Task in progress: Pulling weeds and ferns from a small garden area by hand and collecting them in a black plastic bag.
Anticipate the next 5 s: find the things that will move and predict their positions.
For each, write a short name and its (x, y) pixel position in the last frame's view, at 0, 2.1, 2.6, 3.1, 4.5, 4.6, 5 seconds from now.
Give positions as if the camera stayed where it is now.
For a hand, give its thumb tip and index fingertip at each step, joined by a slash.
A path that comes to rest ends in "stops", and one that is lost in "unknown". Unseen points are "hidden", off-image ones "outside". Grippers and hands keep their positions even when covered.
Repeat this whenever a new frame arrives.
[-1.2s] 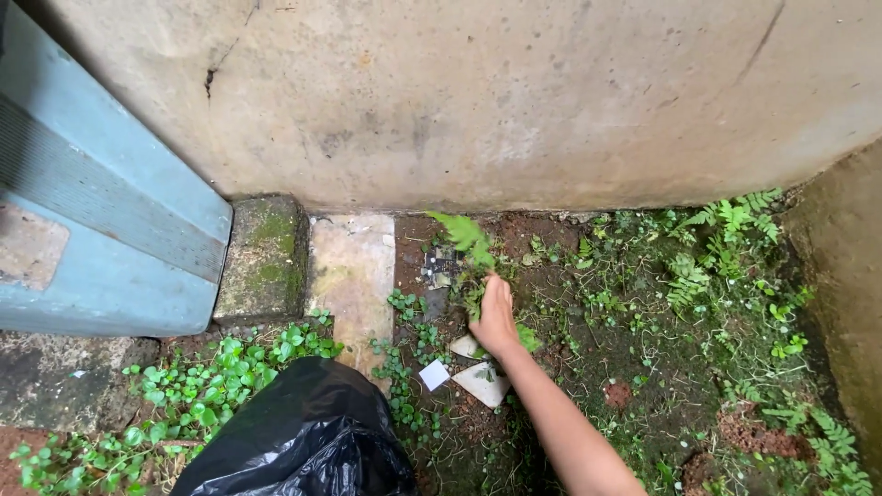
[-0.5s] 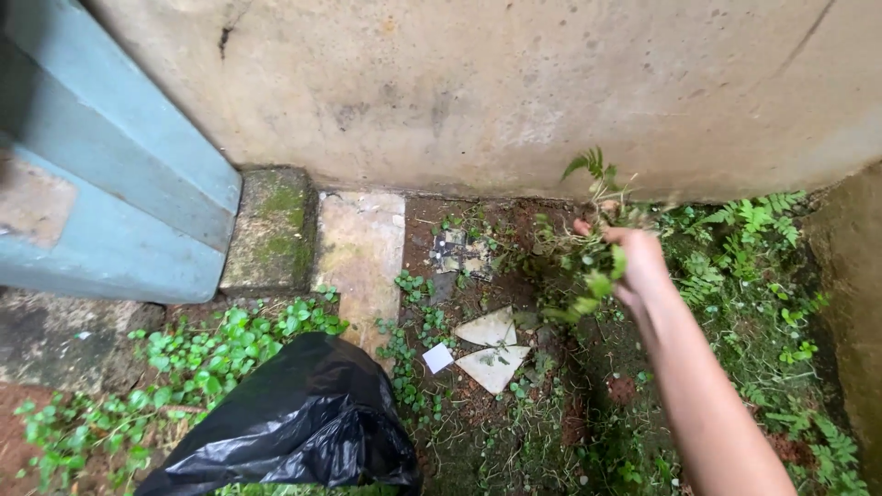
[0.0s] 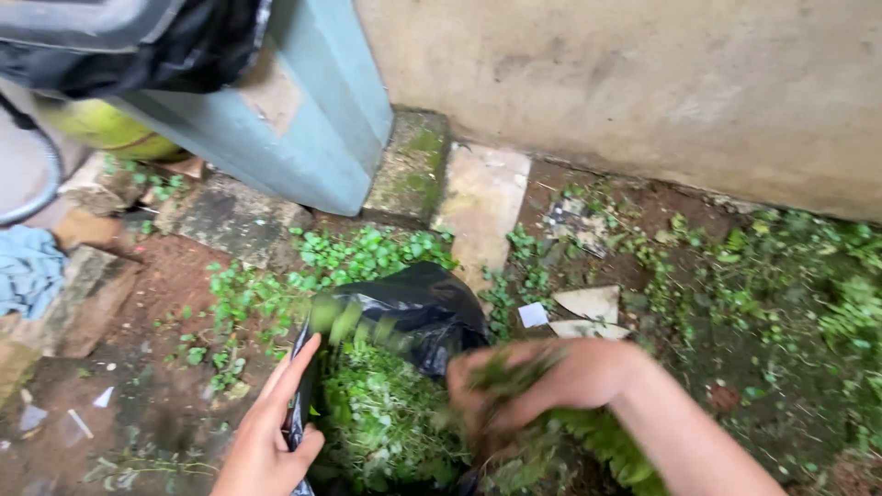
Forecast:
black plastic bag: (393, 379) (417, 460) outside outside stops
bunch of long fern fronds and weeds: (531, 406) outside stops
right hand: (497, 428)/(479, 417) (289, 372)/(266, 366) (472, 436)/(449, 424) (491, 466)/(492, 483) (522, 486)/(499, 493) outside (525, 495)/(479, 494)

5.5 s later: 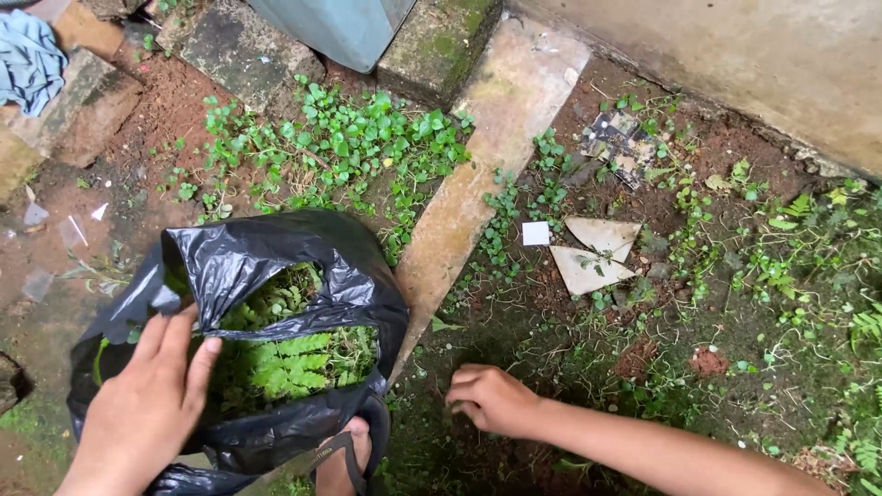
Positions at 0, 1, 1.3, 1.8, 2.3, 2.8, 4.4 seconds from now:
black plastic bag: (241, 351) (241, 351) (241, 351) (241, 351) (241, 351) (241, 351) (248, 325)
small clump of leafy weeds: (551, 154) (551, 154) (551, 154) (551, 154) (507, 262) hidden hidden
left hand: (217, 341)/(193, 314) (425, 401)/(436, 356) (460, 315)/(467, 301) (479, 330)/(492, 273) (429, 322)/(476, 288) (438, 314)/(453, 309) (217, 351)/(234, 324)
right hand: (463, 404)/(447, 405) (483, 257)/(504, 180) (511, 240)/(489, 236) (555, 200)/(569, 140) (533, 249)/(518, 245) (529, 193)/(523, 180) (251, 368)/(239, 303)

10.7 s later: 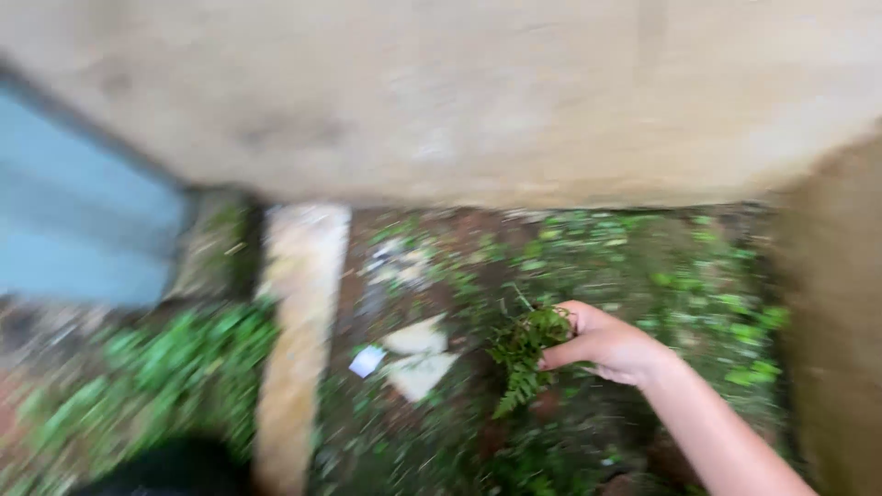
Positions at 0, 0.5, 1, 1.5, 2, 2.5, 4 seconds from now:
black plastic bag: (172, 471) outside outside outside stops
bunch of short ferns: (528, 351) outside outside outside hidden hidden hidden
handful of round-leaved weeds: (232, 338) (232, 338) (232, 338) (232, 338) (203, 342) (261, 332) (224, 438)
left hand: outside/(184, 493) outside outside (23, 495)/(29, 452) (221, 387)/(212, 351) (221, 396)/(199, 363) (149, 372)/(156, 346)
right hand: (539, 369)/(525, 338) outside outside (205, 432)/(210, 392) (214, 361)/(216, 334) (245, 350)/(258, 345) (257, 444)/(230, 426)

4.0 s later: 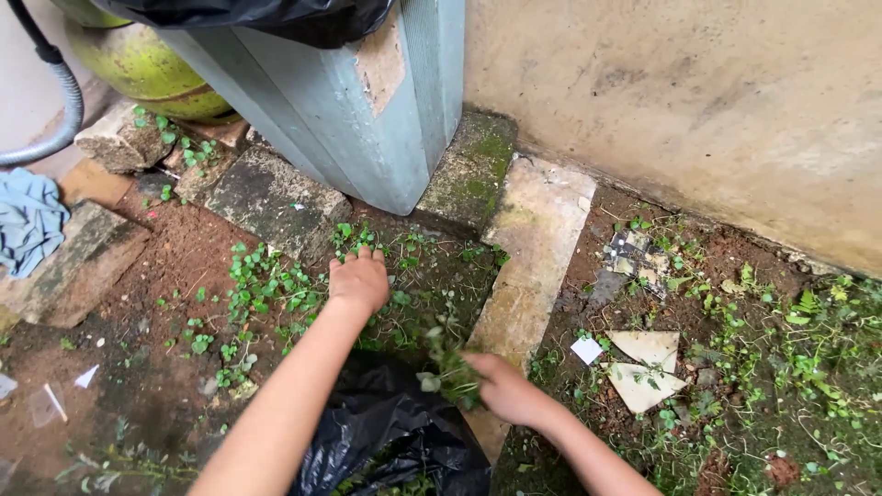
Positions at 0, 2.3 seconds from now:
left hand: (375, 273)/(377, 249) outside/(378, 442)
right hand: (490, 389)/(453, 358) (495, 461)/(485, 460)

